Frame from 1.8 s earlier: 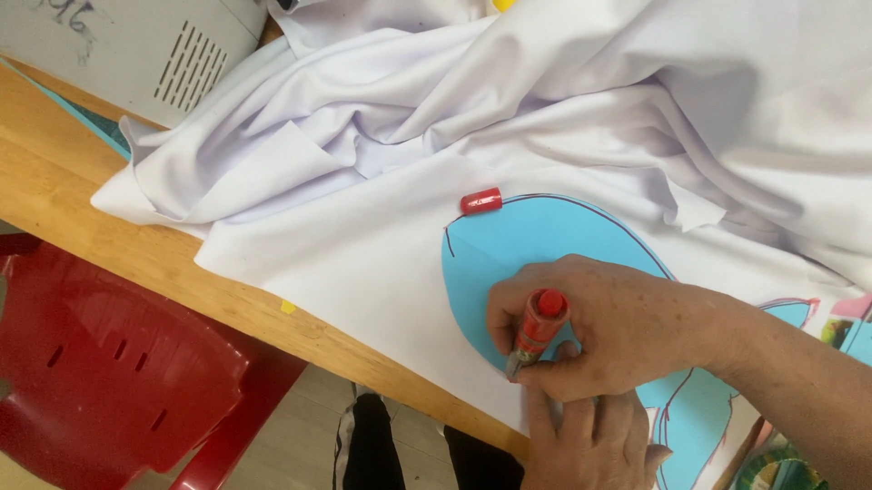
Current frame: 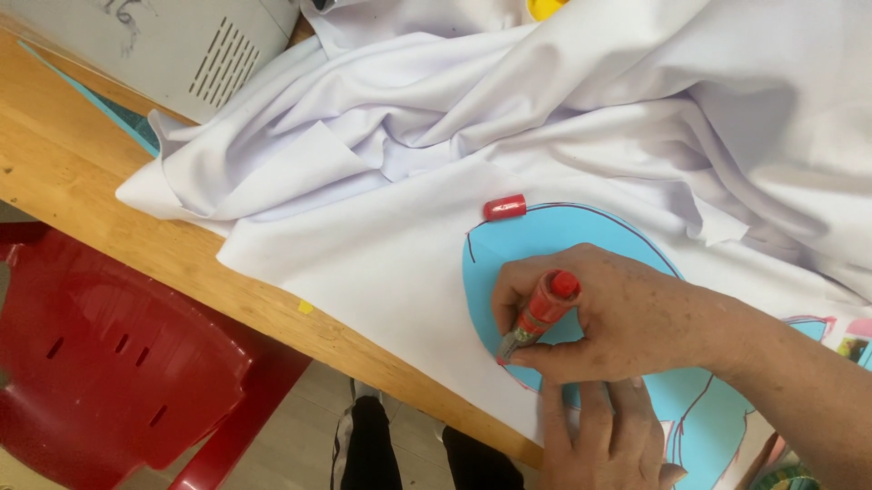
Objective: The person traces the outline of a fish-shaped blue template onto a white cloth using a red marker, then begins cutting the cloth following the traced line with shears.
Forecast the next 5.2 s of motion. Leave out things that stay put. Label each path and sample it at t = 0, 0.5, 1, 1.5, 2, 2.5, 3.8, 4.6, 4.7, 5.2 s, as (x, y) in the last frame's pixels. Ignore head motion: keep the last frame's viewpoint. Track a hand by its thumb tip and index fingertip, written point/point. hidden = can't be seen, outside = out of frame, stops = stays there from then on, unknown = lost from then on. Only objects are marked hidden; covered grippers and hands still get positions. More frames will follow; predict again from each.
red marker: (540, 316) (537, 328) (532, 303) (529, 274) (541, 239) (554, 215) (808, 357) outside outside (817, 486)
right hand: (512, 363)/(524, 348) (513, 376)/(523, 356) (500, 351)/(508, 335) (493, 321)/(490, 299) (495, 278)/(498, 254) (502, 248)/(514, 214) (762, 344)/(791, 330) outside/(871, 488) outside (799, 477)/(795, 451)

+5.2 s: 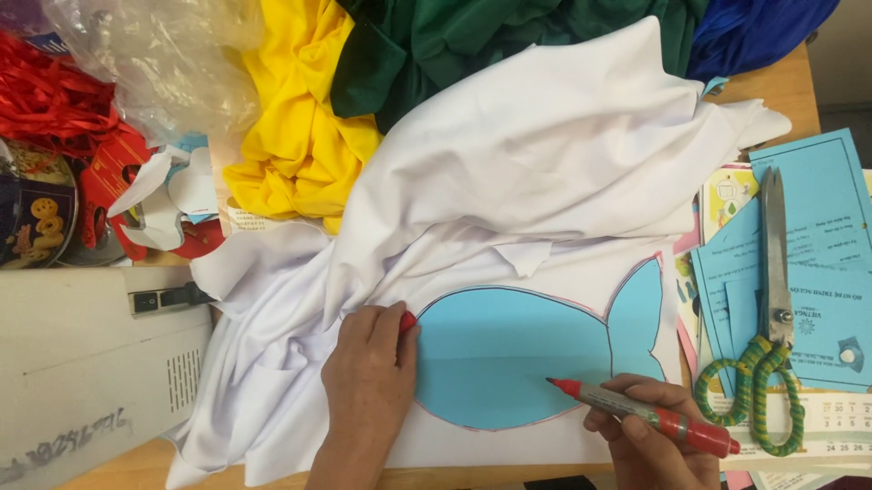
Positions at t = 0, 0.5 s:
red marker: (644, 415) (575, 404)
red marker cap: (406, 321) (460, 393)
left hand: (408, 328)/(401, 308) (460, 406)/(465, 390)
right hand: (630, 417)/(630, 396) (555, 415)/(560, 388)

